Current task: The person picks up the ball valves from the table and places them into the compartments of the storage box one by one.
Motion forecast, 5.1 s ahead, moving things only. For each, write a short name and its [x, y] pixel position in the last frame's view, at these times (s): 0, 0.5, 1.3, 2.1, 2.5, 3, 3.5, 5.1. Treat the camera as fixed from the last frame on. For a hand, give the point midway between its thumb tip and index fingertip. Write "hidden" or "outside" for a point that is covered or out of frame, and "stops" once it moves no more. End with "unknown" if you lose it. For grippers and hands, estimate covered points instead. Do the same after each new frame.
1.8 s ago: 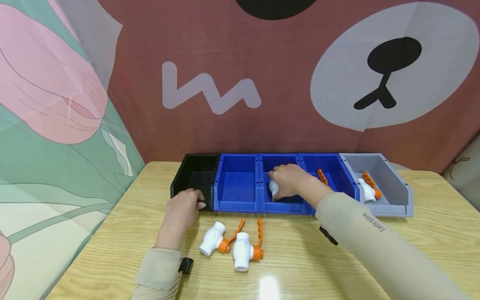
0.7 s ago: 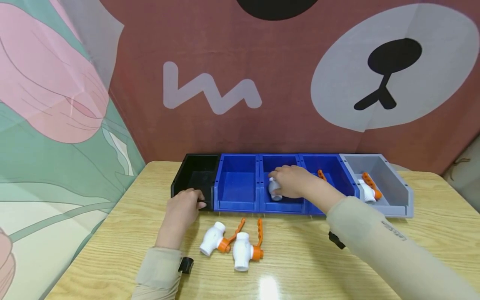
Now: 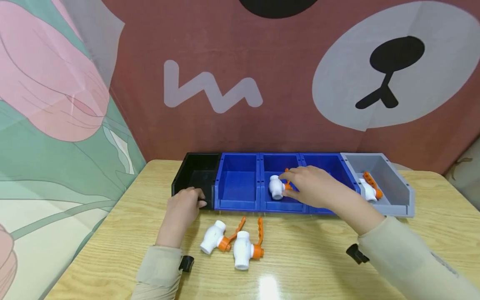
left hand: [206, 203] [206, 203] [207, 202] [206, 203] [207, 203] [207, 203] [207, 202] [235, 197]
right hand: [285, 188] [297, 193] [326, 184] [363, 179] [371, 182] [376, 202] [375, 209] [376, 209]

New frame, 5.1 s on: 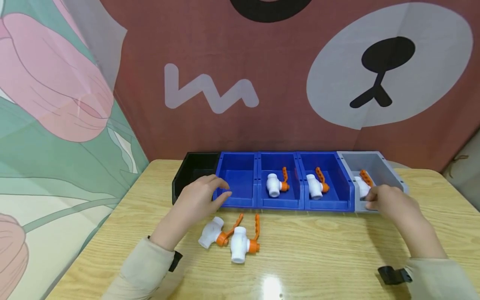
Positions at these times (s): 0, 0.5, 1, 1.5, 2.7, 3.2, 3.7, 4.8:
white ball valve with orange handle: [242, 244] [242, 244] [242, 244] [242, 244] [243, 241] [240, 217] [234, 189] [236, 182]
left hand: [231, 194] [248, 214] [253, 240] [253, 250] [249, 247] [247, 221] [241, 195] [241, 188]

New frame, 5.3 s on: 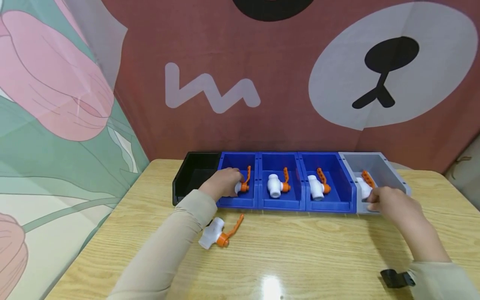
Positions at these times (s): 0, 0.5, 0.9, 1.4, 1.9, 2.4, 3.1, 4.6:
left hand: [242, 191] [242, 193] [244, 190] [245, 182] [244, 189] [237, 214] [232, 232] [218, 243]

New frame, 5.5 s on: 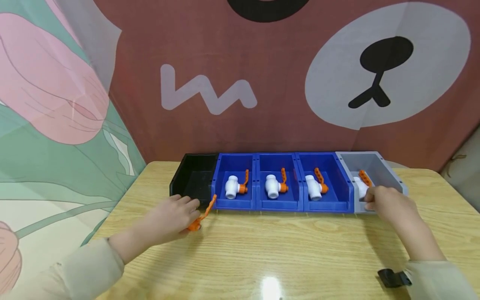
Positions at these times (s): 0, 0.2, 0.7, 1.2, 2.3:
white ball valve with orange handle: [186, 221] [182, 209] [178, 188] [186, 176] [193, 186]
left hand: [193, 224] [187, 213] [185, 195] [194, 184] [200, 192]

